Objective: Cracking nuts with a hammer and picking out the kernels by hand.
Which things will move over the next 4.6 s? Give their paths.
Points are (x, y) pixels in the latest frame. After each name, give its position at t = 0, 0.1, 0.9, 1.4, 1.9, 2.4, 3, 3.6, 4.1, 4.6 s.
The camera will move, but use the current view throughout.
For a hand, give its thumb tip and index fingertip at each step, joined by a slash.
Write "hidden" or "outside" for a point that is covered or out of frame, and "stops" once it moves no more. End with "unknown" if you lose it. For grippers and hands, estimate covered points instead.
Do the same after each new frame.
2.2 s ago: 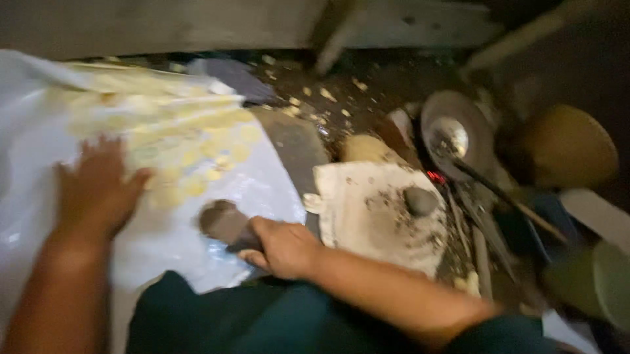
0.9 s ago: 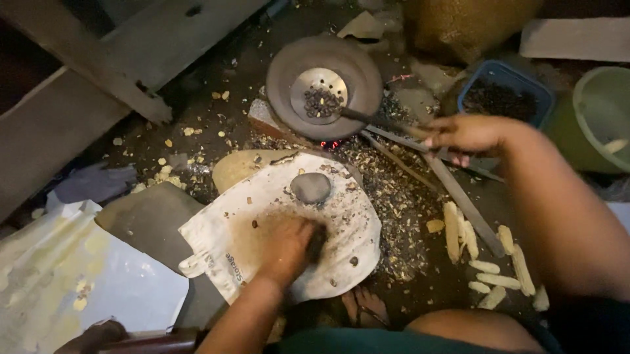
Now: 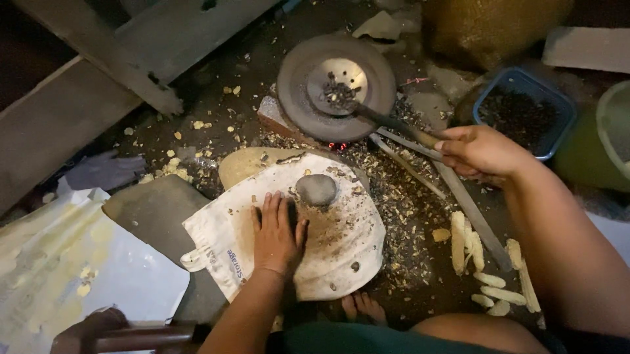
long-handled slotted metal ladle: (367, 112) (373, 104) (362, 121) (329, 185) (504, 100) (537, 153) (530, 160) (543, 159) (433, 109) (372, 112)
batch of dark nuts: (339, 93) (339, 80) (323, 96) (292, 222) stops
batch of dark nuts: hidden hidden hidden hidden hidden hidden (497, 112) (517, 110) (392, 74) (320, 107)
left hand: (305, 221)/(287, 198) (304, 219)/(290, 198) (312, 226)/(274, 193) (310, 228)/(263, 198) (303, 227)/(264, 198) (308, 230)/(270, 201) stops
right hand: (436, 148)/(438, 151) (454, 149)/(440, 134) (452, 169)/(448, 161) (440, 259)/(411, 220) (535, 204)/(535, 212) (537, 214)/(547, 187) (561, 201)/(567, 206) (577, 207)/(588, 213) (486, 177)/(486, 157) (420, 162)/(424, 148)

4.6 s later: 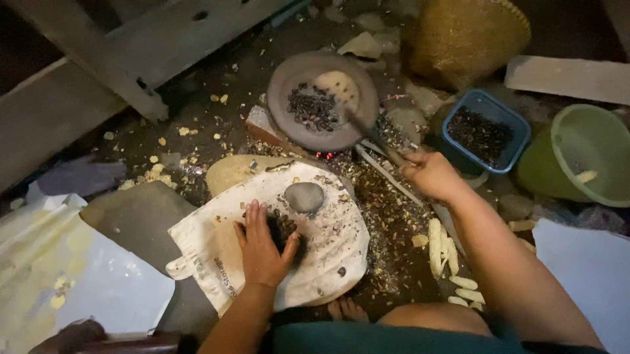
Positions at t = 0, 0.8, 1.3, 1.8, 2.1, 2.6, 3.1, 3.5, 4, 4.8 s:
round grey stone: (304, 197) (304, 197) (297, 200) (331, 213) (314, 222) (317, 224) (306, 215) (288, 224) (297, 207) (285, 213)
batch of dark nuts: (282, 226) (272, 225) (262, 222) (265, 220) (277, 224) (280, 233) (277, 216) (273, 229) (274, 224) (269, 222)
left hand: (296, 235)/(264, 206) (267, 229)/(254, 206) (301, 248)/(297, 234) (295, 233)/(292, 216) (290, 232)/(283, 221) (286, 225)/(283, 219) (288, 224)/(283, 214) (276, 225)/(276, 213) (278, 219)/(274, 210) (276, 222)/(273, 208)
right hand: (402, 171)/(405, 158) (393, 176)/(391, 158) (295, 216)/(284, 192) (327, 227)/(325, 202) (311, 237)/(310, 212) (314, 239)/(311, 216) (302, 228)/(305, 206) (291, 236)/(281, 215) (290, 218)/(298, 198) (287, 225)/(281, 203)

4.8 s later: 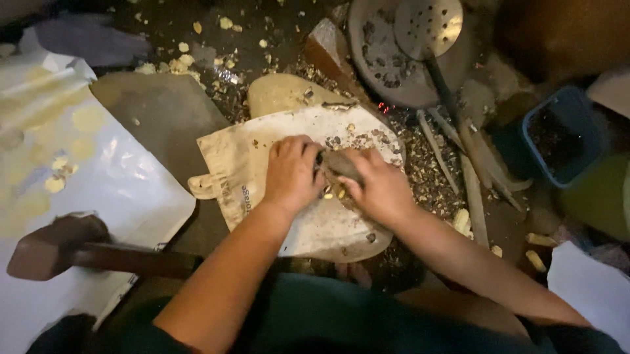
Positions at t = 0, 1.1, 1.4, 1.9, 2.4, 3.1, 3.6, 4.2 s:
round grey stone: (340, 164) (344, 162) (359, 165) (348, 157) (325, 165) (326, 163) (336, 147) (334, 149)
batch of dark nuts: (321, 169) (321, 176) (321, 175) (315, 186) stops
left hand: (321, 170)/(321, 154) (322, 165)/(321, 158) (324, 172)/(323, 158) (315, 164)/(314, 156) (309, 164)/(310, 152) (310, 169)/(308, 147) (312, 168)/(303, 157) (307, 170)/(299, 155)
right hand: (342, 179)/(341, 151) (346, 178)/(351, 154) (356, 180)/(361, 152) (346, 174)/(350, 150) (327, 182)/(322, 155) (330, 179)/(324, 151) (330, 164)/(337, 141) (334, 166)/(336, 136)

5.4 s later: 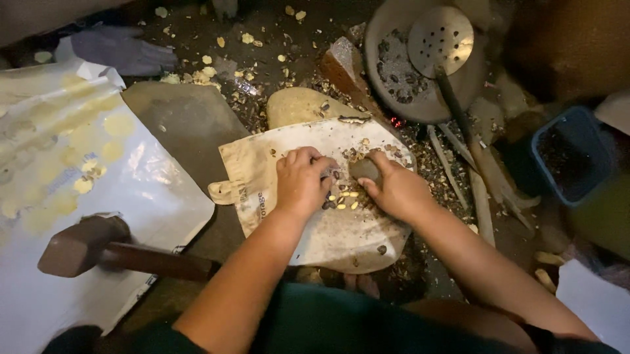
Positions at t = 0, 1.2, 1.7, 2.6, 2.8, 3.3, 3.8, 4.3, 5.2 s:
round grey stone: (365, 170) (344, 163) (347, 158) (334, 165) (347, 152) (342, 158) (337, 152) (322, 156) (354, 149)
batch of dark nuts: (329, 195) (324, 198) (322, 198) (322, 197) (323, 197) (323, 198) (320, 196) (315, 193) (315, 193)
left hand: (329, 183)/(331, 170) (317, 173)/(317, 166) (316, 171)/(315, 164) (310, 176)/(310, 168) (313, 173)/(312, 166) (316, 171)/(314, 162) (310, 165)/(308, 159) (285, 158)/(290, 154) (307, 159)/(312, 149)
right hand: (364, 187)/(369, 162) (346, 177)/(344, 147) (345, 173)/(351, 151) (341, 184)/(334, 158) (347, 167)/(349, 143) (342, 174)/(342, 145) (340, 166)/(342, 144) (325, 172)/(324, 143) (352, 166)/(360, 145)

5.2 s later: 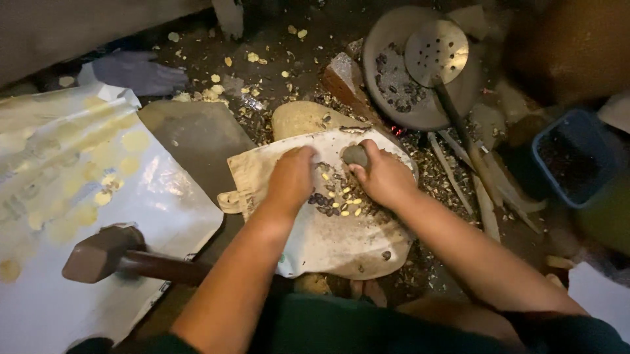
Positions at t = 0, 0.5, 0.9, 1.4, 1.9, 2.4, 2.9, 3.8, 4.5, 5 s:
round grey stone: (355, 157) (330, 158) (339, 152) (359, 159) (342, 156) (340, 162) (383, 160) stops
left hand: (311, 169)/(315, 158) (322, 190)/(314, 186) (328, 193)/(325, 187) (331, 165)/(329, 160) (316, 164)/(313, 159) (308, 163)/(314, 161) (294, 155)/(302, 150) (293, 152)/(304, 159) (329, 191)/(330, 187) (335, 206)/(336, 206)
right hand: (354, 173)/(361, 153) (329, 172)/(330, 148) (339, 163)/(346, 144) (357, 170)/(364, 147) (341, 170)/(342, 145) (339, 183)/(344, 155) (332, 176)/(332, 170) (364, 218)/(359, 203) (362, 225)/(361, 214) (355, 213)/(355, 204)

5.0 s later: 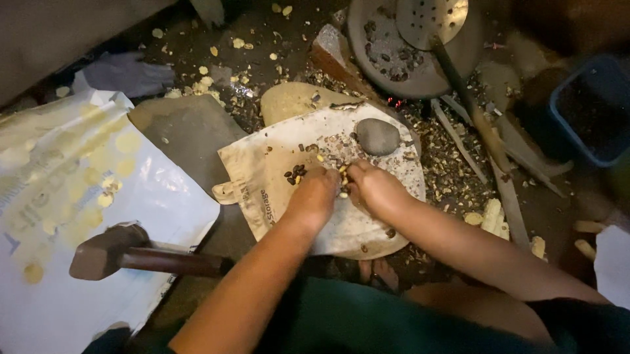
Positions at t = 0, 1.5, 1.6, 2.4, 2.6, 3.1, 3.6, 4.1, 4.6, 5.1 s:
hammer with wooden handle: (134, 258) (134, 258) (134, 258) (134, 258) (134, 258) (134, 258) (134, 258) (133, 251) (132, 245) (87, 224)
handful of yellow kernels: (343, 179) (289, 164) (293, 165) (318, 181) (292, 170) (270, 148) (286, 153) (178, 100) hidden hidden
left hand: (331, 188)/(333, 187) (287, 140)/(300, 144) (294, 140)/(304, 147) (321, 151)/(333, 157) (294, 146)/(299, 157) (269, 127)/(274, 127) (285, 130)/(294, 127) (194, 63)/(221, 62) (106, 237)/(106, 225) (114, 227)/(110, 222)
right hand: (354, 193)/(353, 184) (364, 175)/(364, 174) (363, 186)/(363, 182) (349, 160)/(340, 152) (357, 125)/(348, 115) (359, 192)/(356, 183) (343, 204)/(338, 191) (283, 167)/(281, 143) (143, 267)/(159, 239) (96, 243)/(118, 221)

